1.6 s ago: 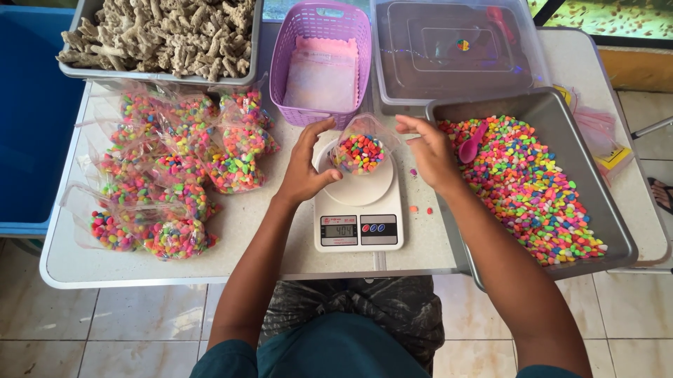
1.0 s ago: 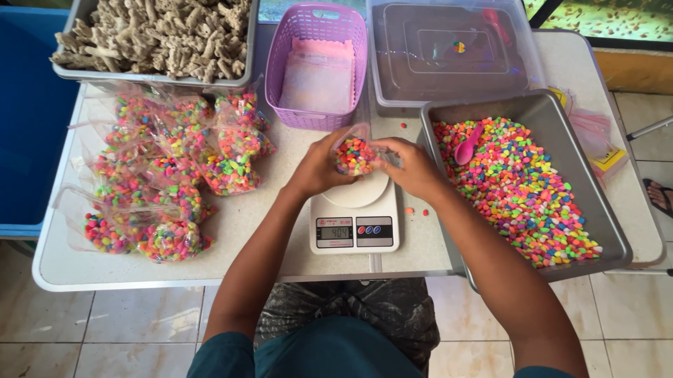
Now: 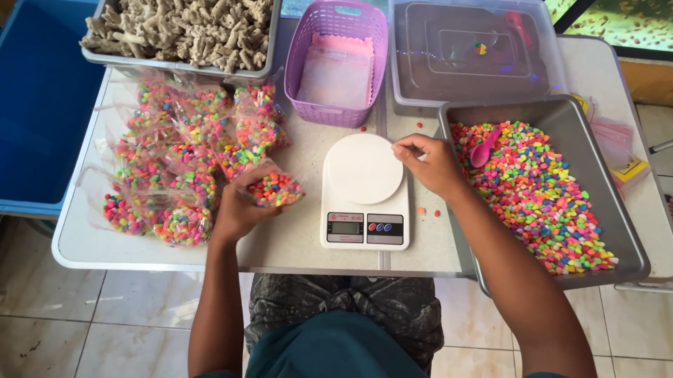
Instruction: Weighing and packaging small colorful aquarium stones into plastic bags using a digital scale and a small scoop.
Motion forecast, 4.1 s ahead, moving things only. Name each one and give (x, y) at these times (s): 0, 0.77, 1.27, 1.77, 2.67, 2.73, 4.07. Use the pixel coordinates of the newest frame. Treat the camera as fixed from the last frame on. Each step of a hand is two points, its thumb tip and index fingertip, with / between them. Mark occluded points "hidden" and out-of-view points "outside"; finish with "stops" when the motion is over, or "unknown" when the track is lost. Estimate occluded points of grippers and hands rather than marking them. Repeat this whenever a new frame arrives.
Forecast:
clear plastic bag filled with colorful stones: (274, 189) (260, 191) (256, 188) (244, 186) (239, 187) (240, 188) (231, 189)
left hand: (292, 212)/(278, 168) (274, 210)/(241, 172) (292, 193)/(212, 197) (264, 196)/(201, 189) (278, 220)/(253, 197) (262, 215)/(251, 198) (250, 209)/(191, 199)
right hand: (395, 149)/(391, 147) (423, 200)/(417, 181) (434, 221)/(437, 205) (441, 217)/(441, 206) stops

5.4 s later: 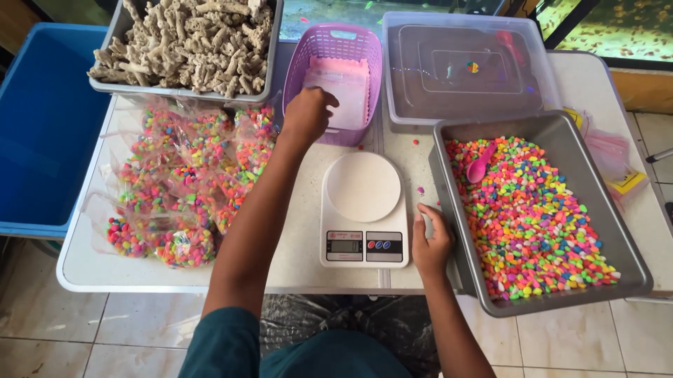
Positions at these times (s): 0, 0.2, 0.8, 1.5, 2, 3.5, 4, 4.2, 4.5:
empty clear plastic bag: hidden hidden (335, 105) (336, 198) (352, 245) (349, 241) (363, 236) stops
left hand: (328, 115)/(335, 110) (336, 129)/(344, 112) (339, 116)/(333, 114) (339, 190)/(346, 188) (326, 236)/(326, 219) (328, 278)/(333, 282) (337, 260)/(338, 266) (336, 257)/(337, 268) (330, 244)/(335, 255)
right hand: (419, 215)/(418, 206) (418, 215)/(419, 206) (417, 218)/(418, 208) (412, 226)/(417, 216) (406, 254)/(413, 233) (386, 255)/(395, 237) (417, 245)/(410, 227) (409, 245)/(409, 227) (384, 253)/(405, 227)

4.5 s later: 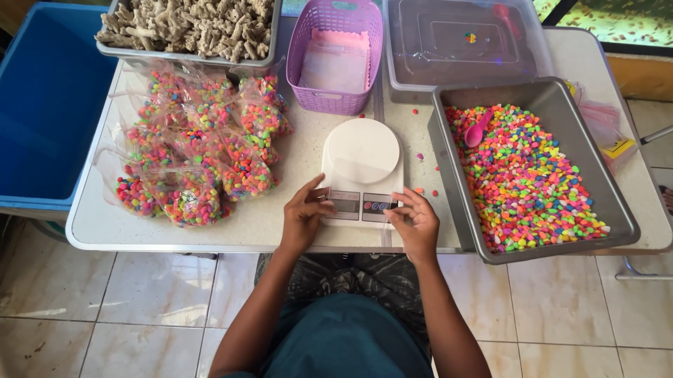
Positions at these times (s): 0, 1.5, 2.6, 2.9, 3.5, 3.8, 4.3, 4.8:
empty clear plastic bag: (360, 193) (363, 187) (335, 181) (334, 179) (341, 175) (338, 173) (342, 172) (351, 171)
left hand: (330, 204)/(336, 213) (331, 201)/(328, 189) (338, 213)/(343, 202) (339, 219)/(348, 198) (342, 216)/(352, 206) (342, 216)/(352, 203) (343, 215)/(356, 203) (361, 232)/(352, 203)
right hand: (383, 213)/(404, 188) (401, 208)/(412, 198) (367, 212)/(372, 198) (368, 212)/(373, 197) (367, 212)/(377, 194) (371, 212)/(386, 194) (377, 210)/(391, 188) (380, 209)/(389, 189)

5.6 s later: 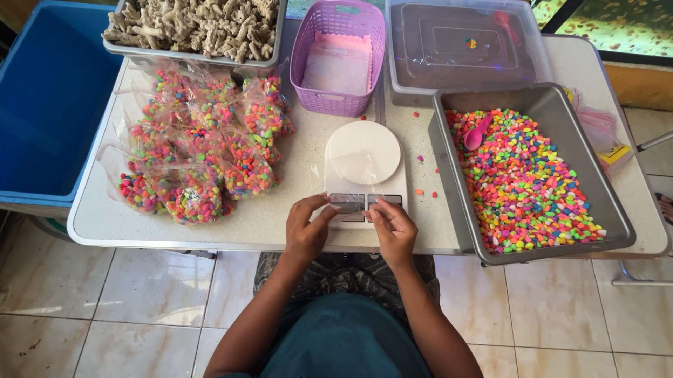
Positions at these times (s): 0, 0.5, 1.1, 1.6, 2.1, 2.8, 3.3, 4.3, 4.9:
left hand: (330, 208)/(339, 208) (350, 221)/(339, 202) (335, 210)/(339, 208) (328, 212)/(337, 216) (328, 207)/(335, 208) (329, 208)/(338, 209) (335, 211)/(342, 214) (336, 211)/(341, 213) (322, 201)/(329, 203)
right hand: (374, 213)/(379, 199) (378, 210)/(377, 207) (382, 208)/(380, 208) (388, 208)/(384, 207) (374, 212)/(387, 207) (367, 215)/(368, 211) (359, 217)/(351, 218) (364, 212)/(357, 210) (371, 208)/(370, 206)

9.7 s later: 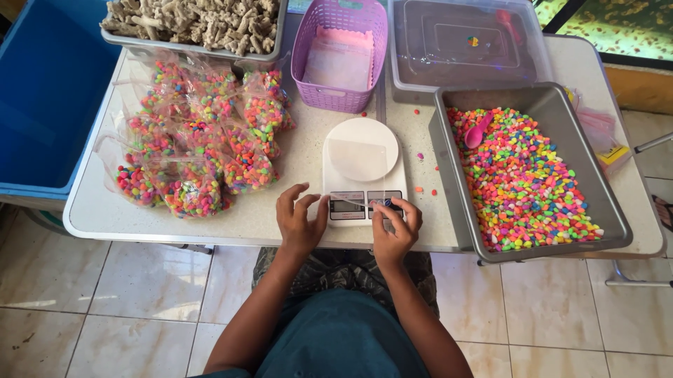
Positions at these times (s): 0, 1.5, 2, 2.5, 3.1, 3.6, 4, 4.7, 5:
empty clear plastic bag: (355, 173) (356, 171) (354, 169) (354, 170) (354, 170) (353, 172) (345, 177) (342, 179) (324, 181)
left hand: (326, 196)/(317, 198) (348, 207)/(335, 198) (347, 204)/(331, 194) (346, 204)/(330, 192) (345, 207)/(326, 207) (349, 212)/(333, 213) (346, 213)/(334, 213) (342, 211)/(337, 216) (343, 211)/(340, 215)
right hand: (379, 208)/(377, 206) (368, 207)/(371, 209) (368, 209)/(370, 212) (369, 209)/(372, 212) (368, 208)/(371, 211) (364, 209)/(367, 213) (355, 214)/(358, 216) (348, 221)/(348, 211) (343, 221)/(344, 207)

